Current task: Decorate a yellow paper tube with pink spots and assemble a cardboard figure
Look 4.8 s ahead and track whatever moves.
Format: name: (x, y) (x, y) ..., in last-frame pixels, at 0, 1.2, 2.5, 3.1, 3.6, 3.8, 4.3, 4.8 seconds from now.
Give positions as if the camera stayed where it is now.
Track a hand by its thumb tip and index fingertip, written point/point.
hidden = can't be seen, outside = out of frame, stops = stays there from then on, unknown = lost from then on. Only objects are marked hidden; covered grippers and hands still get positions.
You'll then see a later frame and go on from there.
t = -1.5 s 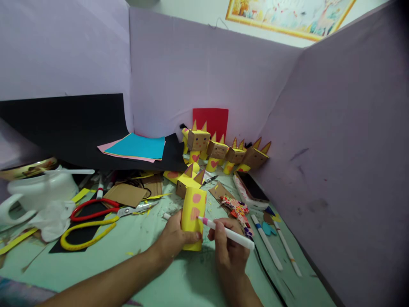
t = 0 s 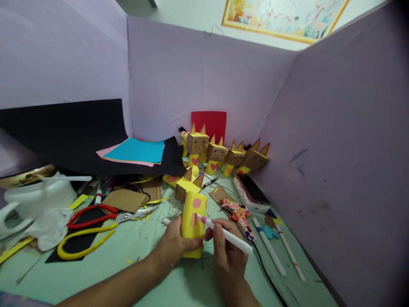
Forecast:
white marker with pink tip: (225, 234) (224, 234) (221, 235) (223, 236) (237, 237) (228, 236) (224, 235) (224, 235)
right hand: (217, 227)/(210, 226) (216, 226)/(209, 230) (214, 230)/(208, 233) (214, 229)/(207, 233) (229, 227)/(221, 232) (220, 228)/(214, 231) (215, 228)/(208, 233) (216, 228)/(209, 233)

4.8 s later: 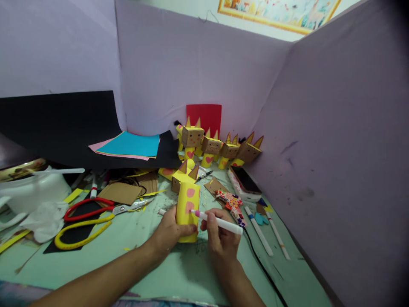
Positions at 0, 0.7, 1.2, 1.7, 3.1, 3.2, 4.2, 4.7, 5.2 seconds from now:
white marker with pink tip: (217, 221) (230, 222) (224, 222) (222, 221) (219, 221) (219, 221) (226, 222) (220, 222) (220, 222)
right hand: (209, 215)/(203, 220) (222, 215)/(215, 218) (217, 216)/(211, 218) (214, 215)/(209, 216) (212, 214)/(206, 218) (212, 215)/(205, 219) (218, 215)/(212, 219) (212, 215)/(206, 219) (211, 215)/(206, 219)

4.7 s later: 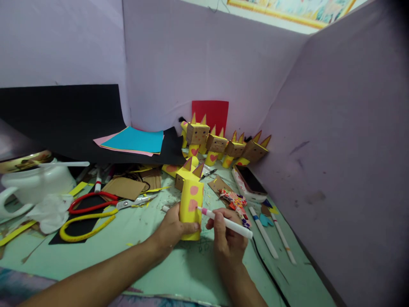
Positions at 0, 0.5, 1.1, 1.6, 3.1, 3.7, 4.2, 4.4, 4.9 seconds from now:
white marker with pink tip: (226, 222) (225, 222) (220, 221) (219, 221) (220, 222) (220, 222) (220, 222) (221, 222) (233, 208)
left hand: (202, 226)/(197, 210) (204, 226)/(197, 210) (205, 226)/(198, 209) (207, 224)/(197, 209) (206, 225)/(198, 211) (205, 226)/(197, 211) (204, 226)/(197, 210) (203, 226)/(197, 210) (203, 218)/(197, 210)
right hand: (217, 214)/(211, 218) (216, 214)/(210, 218) (212, 217)/(205, 218) (210, 217)/(203, 216) (212, 214)/(205, 218) (213, 215)/(206, 219) (213, 217)/(205, 220) (215, 215)/(208, 217) (234, 200)/(228, 204)

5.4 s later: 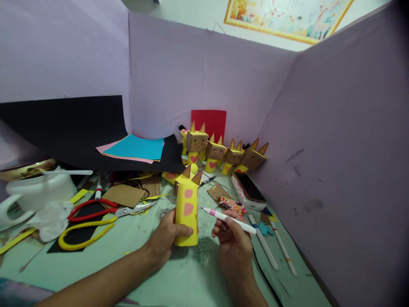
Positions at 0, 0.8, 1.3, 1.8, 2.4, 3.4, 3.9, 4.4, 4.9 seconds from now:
yellow paper tube with spots: (187, 216) (188, 218) (190, 221) (192, 223) (192, 225) stops
white marker with pink tip: (229, 220) (229, 221) (229, 224) (233, 228) (230, 231) (233, 234) (231, 232) (227, 233) (224, 234)
left hand: (194, 233)/(194, 215) (194, 237)/(195, 221) (196, 239)/(198, 223) (199, 242)/(201, 224) (203, 241)/(201, 225) (205, 242)/(201, 224) (205, 246)/(202, 224) stops
right hand: (227, 216)/(224, 215) (228, 214)/(224, 218) (227, 216)/(222, 218) (228, 219)/(223, 219) (225, 222)/(219, 225) (228, 224)/(221, 230) (225, 222)/(218, 229) (220, 223)/(213, 228) (217, 225)/(211, 233)

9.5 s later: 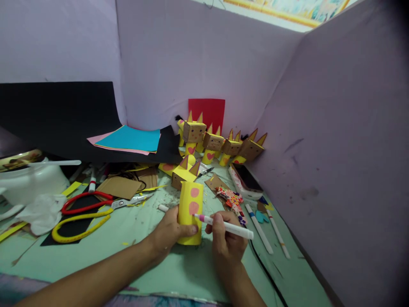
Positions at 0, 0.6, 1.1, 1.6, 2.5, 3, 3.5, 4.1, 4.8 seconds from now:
yellow paper tube with spots: (190, 213) (190, 213) (191, 213) (191, 213) (186, 190) (186, 201) (176, 192) (189, 202) (188, 206)
white marker with pink tip: (224, 225) (226, 225) (229, 224) (230, 223) (213, 213) (237, 219) (241, 220) (239, 225) (230, 229)
left hand: (203, 230)/(198, 214) (201, 231)/(197, 215) (201, 229)/(198, 213) (201, 231)/(198, 212) (192, 218)/(198, 199) (187, 228)/(194, 217) (160, 220)/(188, 204) (182, 229)/(195, 219) (194, 235)/(201, 224)
right hand: (216, 215)/(210, 225) (217, 215)/(211, 224) (221, 214)/(215, 223) (223, 213)/(215, 222) (197, 217)/(202, 202) (233, 214)/(225, 203) (241, 212)/(225, 210) (236, 216)/(224, 222) (221, 220)/(214, 225)

